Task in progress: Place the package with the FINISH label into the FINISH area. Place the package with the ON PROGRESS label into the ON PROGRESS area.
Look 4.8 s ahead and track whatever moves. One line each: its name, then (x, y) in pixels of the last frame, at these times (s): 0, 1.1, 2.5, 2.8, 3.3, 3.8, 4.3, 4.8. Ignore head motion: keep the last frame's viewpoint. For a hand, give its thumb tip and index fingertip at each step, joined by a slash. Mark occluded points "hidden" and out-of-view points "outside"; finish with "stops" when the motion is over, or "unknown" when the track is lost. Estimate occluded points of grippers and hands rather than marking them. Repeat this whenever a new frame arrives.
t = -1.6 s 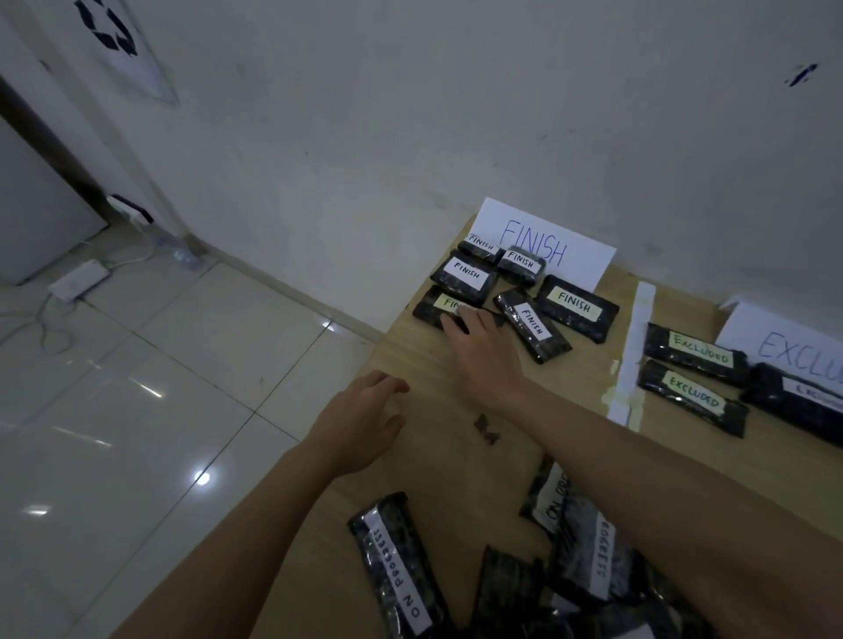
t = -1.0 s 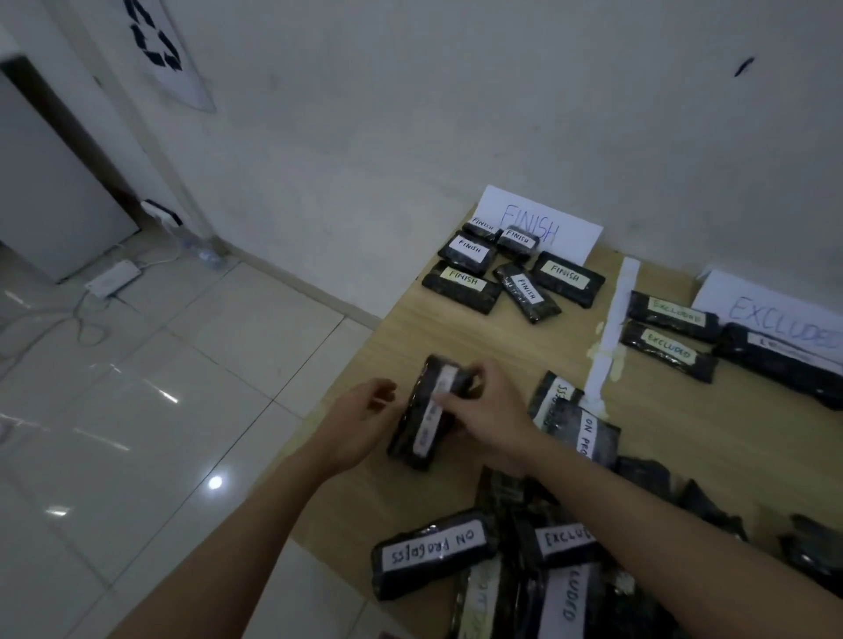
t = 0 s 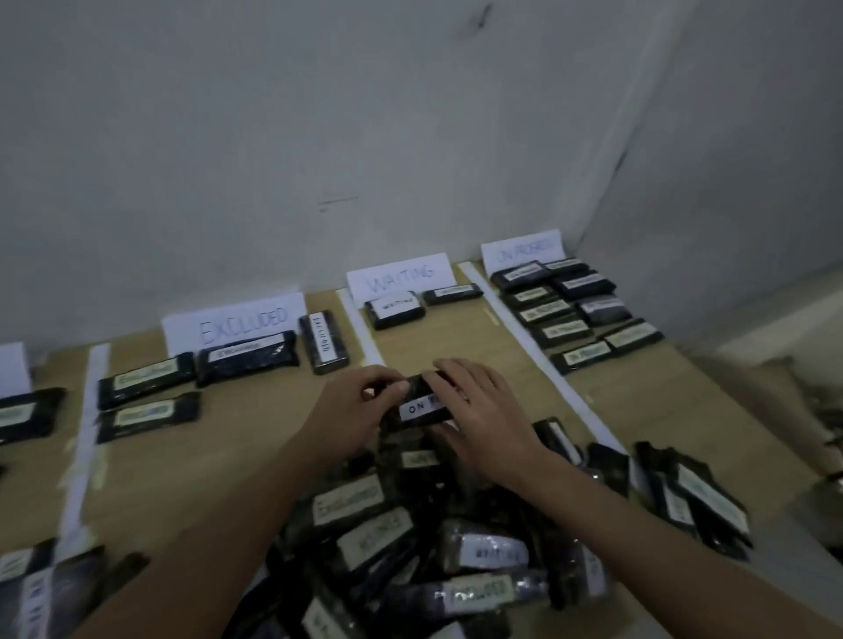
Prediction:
black package with white ON PROGRESS label: (421, 404) (585, 365) hidden hidden hidden hidden hidden hidden
small black package with white FINISH label: hidden (565, 441) (94, 487) outside outside outside outside outside
left hand: (404, 379)/(410, 384) (536, 379)/(532, 373) (29, 516)/(36, 503) outside outside outside outside outside
right hand: (433, 429)/(428, 376) (613, 377)/(585, 334) (103, 521)/(89, 453) outside outside outside outside (51, 554)/outside

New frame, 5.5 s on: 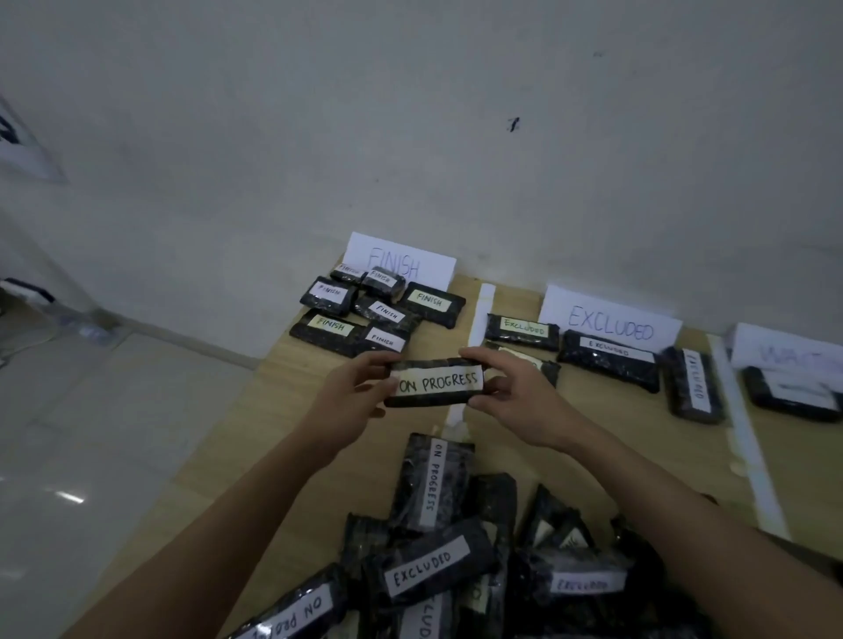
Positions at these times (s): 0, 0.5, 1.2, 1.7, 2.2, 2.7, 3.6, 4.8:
black package with yellow ON PROGRESS label: (436, 382) (532, 450) outside outside outside outside stops
left hand: (396, 374)/(406, 356) (501, 425)/(515, 409) outside outside outside outside outside outside
right hand: (468, 400)/(455, 348) (513, 475)/(525, 415) outside outside outside outside outside outside

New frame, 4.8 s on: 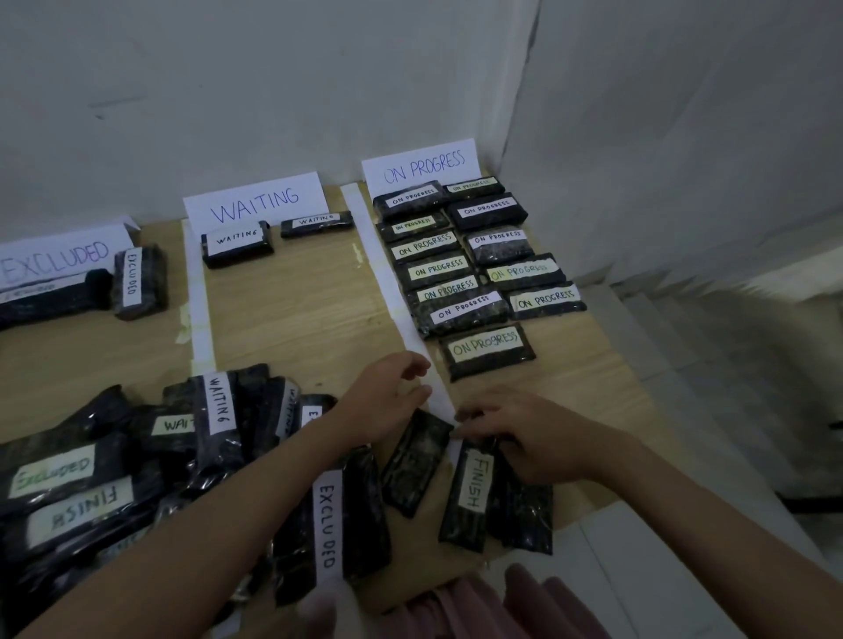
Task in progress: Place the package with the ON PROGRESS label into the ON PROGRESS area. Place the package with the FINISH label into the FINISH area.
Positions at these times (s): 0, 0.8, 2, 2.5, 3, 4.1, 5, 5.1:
slim black package with yellow FINISH label: (473, 485) (399, 353) outside outside outside stops
long black package with white ON PROGRESS label: hidden hidden outside outside outside outside (534, 359) (558, 345)
left hand: (428, 378)/(430, 357) (399, 363)/(396, 344) outside outside outside outside (414, 398)/(416, 371) (439, 401)/(441, 378)
right hand: (501, 436)/(450, 426) (421, 355)/(416, 298) outside outside outside outside (557, 402)/(550, 350) (595, 382)/(578, 341)

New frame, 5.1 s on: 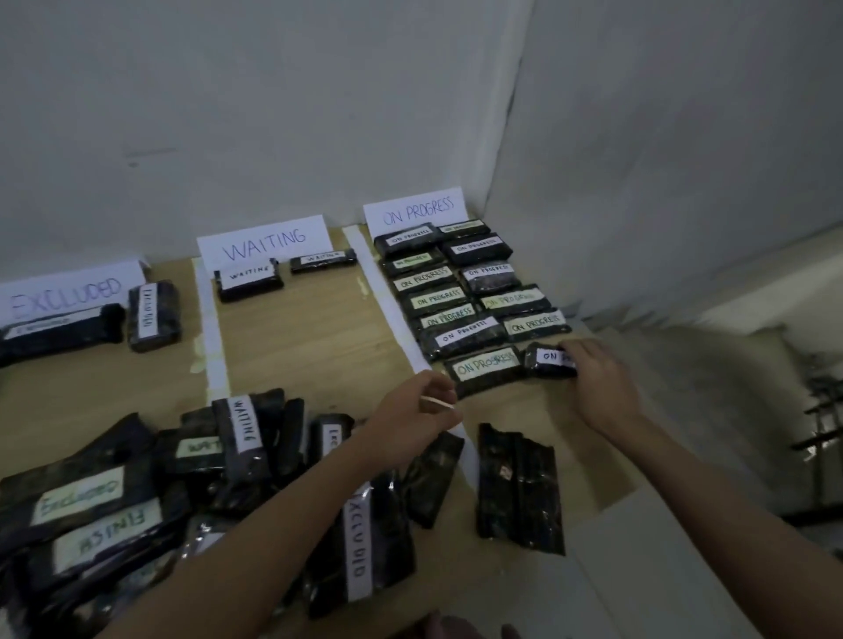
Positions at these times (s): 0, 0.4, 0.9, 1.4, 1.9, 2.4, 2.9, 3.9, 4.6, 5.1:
long black package with white ON PROGRESS label: (553, 360) (547, 343) (560, 343) stops
flat black package with yellow FINISH label: (540, 495) (540, 495) (538, 505) (547, 449) (388, 371) (3, 431) outside outside outside outside
left hand: (458, 407)/(458, 387) (463, 409)/(463, 389) (471, 426)/(472, 407) (470, 408)/(470, 394) (360, 367)/(375, 354) outside outside outside outside (149, 460)/(183, 435)
right hand: (588, 391)/(569, 355) (571, 362)/(554, 335) (503, 462)/(521, 429) (539, 393)/(534, 397) (409, 326)/(407, 299) (56, 411)/(44, 357) outside outside outside (267, 454)/(280, 432)

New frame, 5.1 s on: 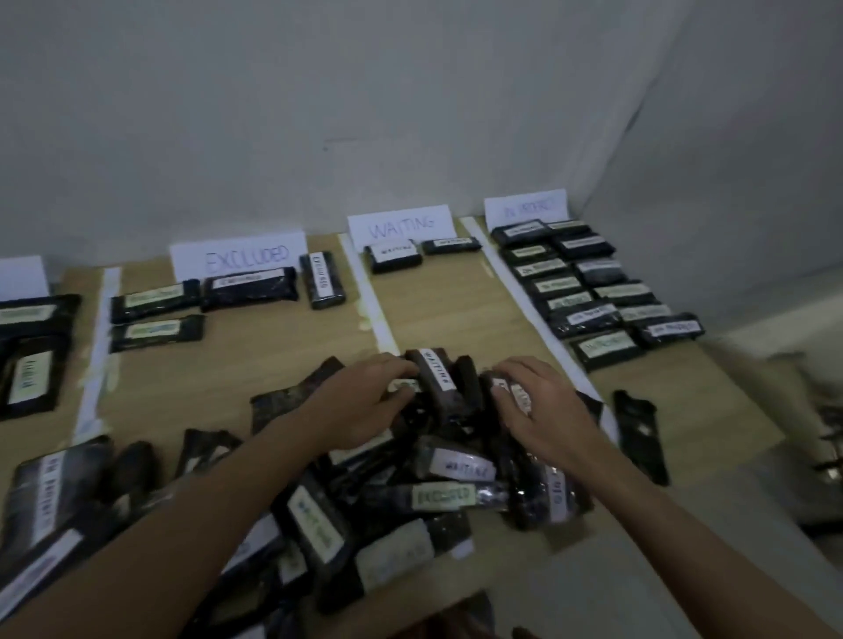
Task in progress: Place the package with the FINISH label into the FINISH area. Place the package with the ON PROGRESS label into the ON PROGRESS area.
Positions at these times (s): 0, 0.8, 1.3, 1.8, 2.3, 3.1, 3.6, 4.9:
wide black package with yellow FINISH label: (640, 435) (629, 378) (530, 329) (275, 372) outside outside outside outside
large gray-black package with white ON PROGRESS label: (53, 494) (53, 494) (53, 494) (53, 494) (53, 494) (53, 494) (25, 473) (629, 335)
left hand: (417, 381)/(426, 367) (579, 358)/(572, 342) (516, 326)/(517, 327) (244, 380)/(264, 357) outside outside outside (591, 365)/(586, 337)
right hand: (496, 387)/(495, 374) (651, 366)/(647, 349) (548, 330)/(553, 314) (320, 387)/(313, 315) (4, 509)/outside outside/(12, 421) (32, 434)/(33, 420) (607, 358)/(633, 307)

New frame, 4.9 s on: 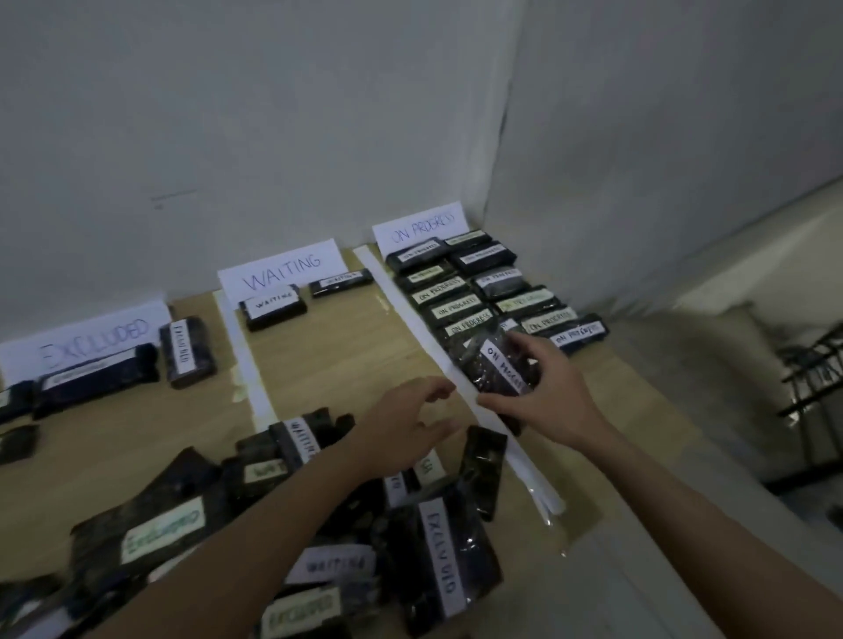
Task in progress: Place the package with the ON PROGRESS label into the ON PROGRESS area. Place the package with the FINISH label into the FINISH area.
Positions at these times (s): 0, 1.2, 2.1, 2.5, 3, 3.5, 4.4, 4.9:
large gray-black package with white ON PROGRESS label: (501, 368) (567, 380) hidden hidden hidden hidden hidden hidden
short black package with yellow FINISH label: (482, 470) (477, 434) (148, 437) outside outside outside outside outside
left hand: (460, 413)/(457, 377) (453, 408)/(453, 393) (116, 436)/(134, 418) outside outside outside outside outside
right hand: (478, 400)/(504, 334) (496, 412)/(469, 413) (165, 459)/(174, 411) outside outside outside outside outside

